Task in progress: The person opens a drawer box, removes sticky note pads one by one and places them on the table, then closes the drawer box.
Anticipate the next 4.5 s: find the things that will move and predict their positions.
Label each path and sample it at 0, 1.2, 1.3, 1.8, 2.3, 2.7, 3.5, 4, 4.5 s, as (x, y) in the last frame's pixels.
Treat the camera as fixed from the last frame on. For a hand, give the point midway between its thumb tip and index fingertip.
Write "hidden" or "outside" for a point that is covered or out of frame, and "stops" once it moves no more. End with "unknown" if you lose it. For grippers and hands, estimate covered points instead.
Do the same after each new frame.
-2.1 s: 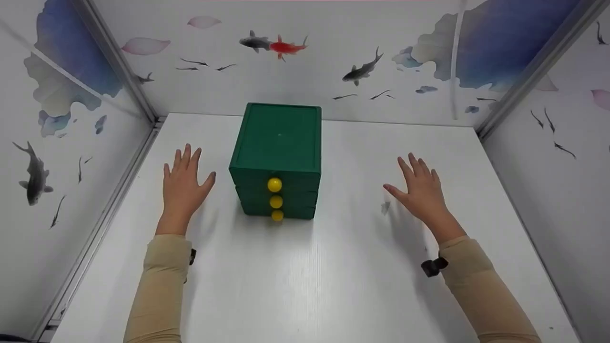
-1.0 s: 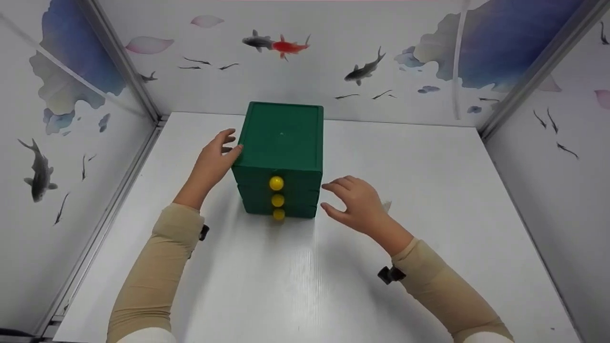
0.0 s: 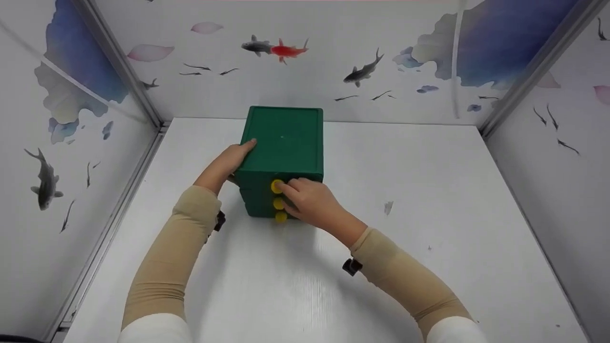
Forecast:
green drawer box: (281, 154) (290, 150) (290, 149) (291, 145) (292, 141) (292, 139) (292, 138) (293, 135) (294, 132)
green drawer with yellow knob: (278, 182) (288, 176) (288, 175) (290, 170) (290, 168) (291, 169) (291, 173) stops
right hand: (284, 196) (289, 180) (289, 179) (290, 175) (292, 174) (294, 176) (295, 186) (296, 191) (297, 195)

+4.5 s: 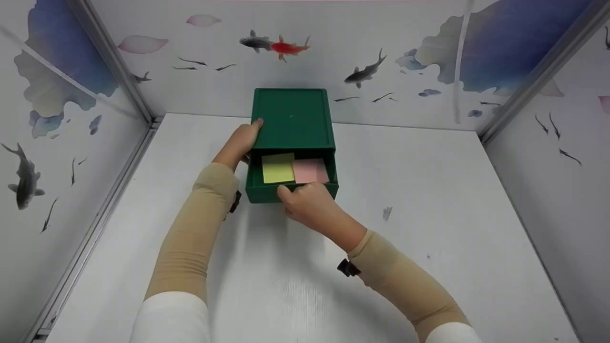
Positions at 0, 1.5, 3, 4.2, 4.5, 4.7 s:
green drawer with yellow knob: (292, 177) (293, 184) (293, 187) stops
right hand: (295, 199) (295, 213) (296, 222) (296, 231) (297, 228) (297, 226)

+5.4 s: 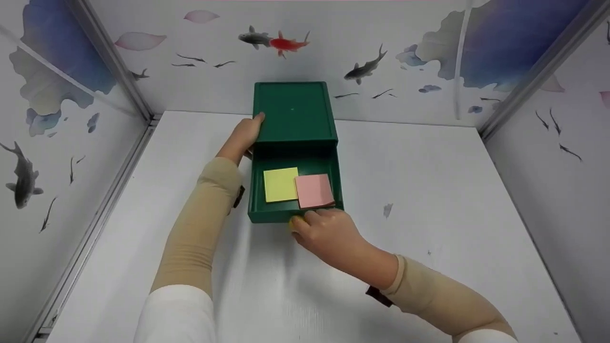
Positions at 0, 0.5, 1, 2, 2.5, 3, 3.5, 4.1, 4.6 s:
pink sticky note pad: (315, 191) (315, 191) (315, 191) (315, 194) (314, 198) (316, 198) (319, 199) (322, 193) (335, 175)
right hand: (302, 227) (307, 205) (308, 190) (307, 185) (308, 189) (314, 195) (323, 197) (325, 182) (338, 162)

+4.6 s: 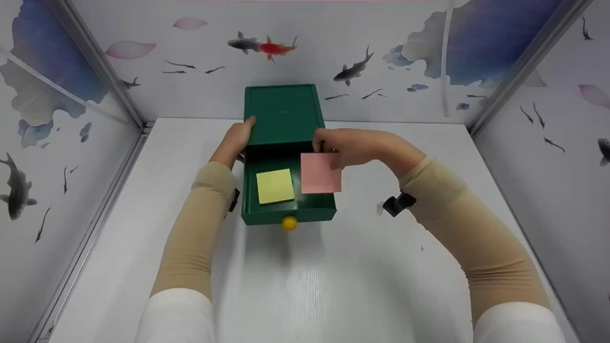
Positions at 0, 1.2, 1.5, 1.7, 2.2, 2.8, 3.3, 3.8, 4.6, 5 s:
pink sticky note pad: (321, 172) (354, 162) (354, 166) (353, 169) (349, 173) (347, 179) stops
right hand: (328, 162) (362, 153) (360, 158) (360, 161) (357, 167) (356, 175) (355, 175) (354, 175) (357, 171) (359, 174)

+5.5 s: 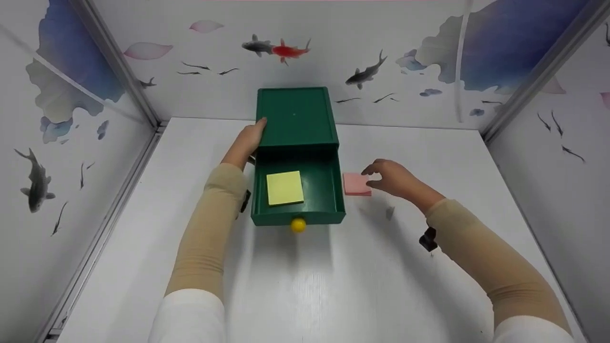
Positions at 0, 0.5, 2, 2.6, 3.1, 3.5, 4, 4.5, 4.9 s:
yellow sticky note pad: (285, 188) (285, 188) (285, 188) (285, 188) (285, 188) (282, 196) (279, 199) stops
right hand: (368, 182) (365, 185) (307, 173) (299, 169) (295, 174) (292, 180) (285, 190) stops

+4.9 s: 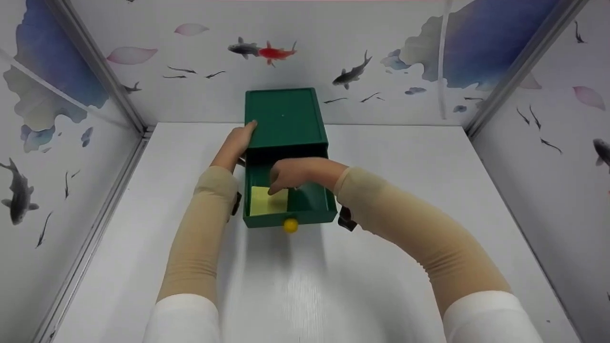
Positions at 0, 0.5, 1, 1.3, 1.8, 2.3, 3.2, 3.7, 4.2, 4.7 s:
yellow sticky note pad: (269, 201) (265, 203) (274, 199) (283, 195) (304, 181) (331, 176) (368, 169) (372, 176) (376, 179) (375, 183)
right hand: (275, 195) (280, 202) (287, 194) (294, 188) (314, 172) (341, 167) (375, 161) (379, 166) (384, 170) (384, 173)

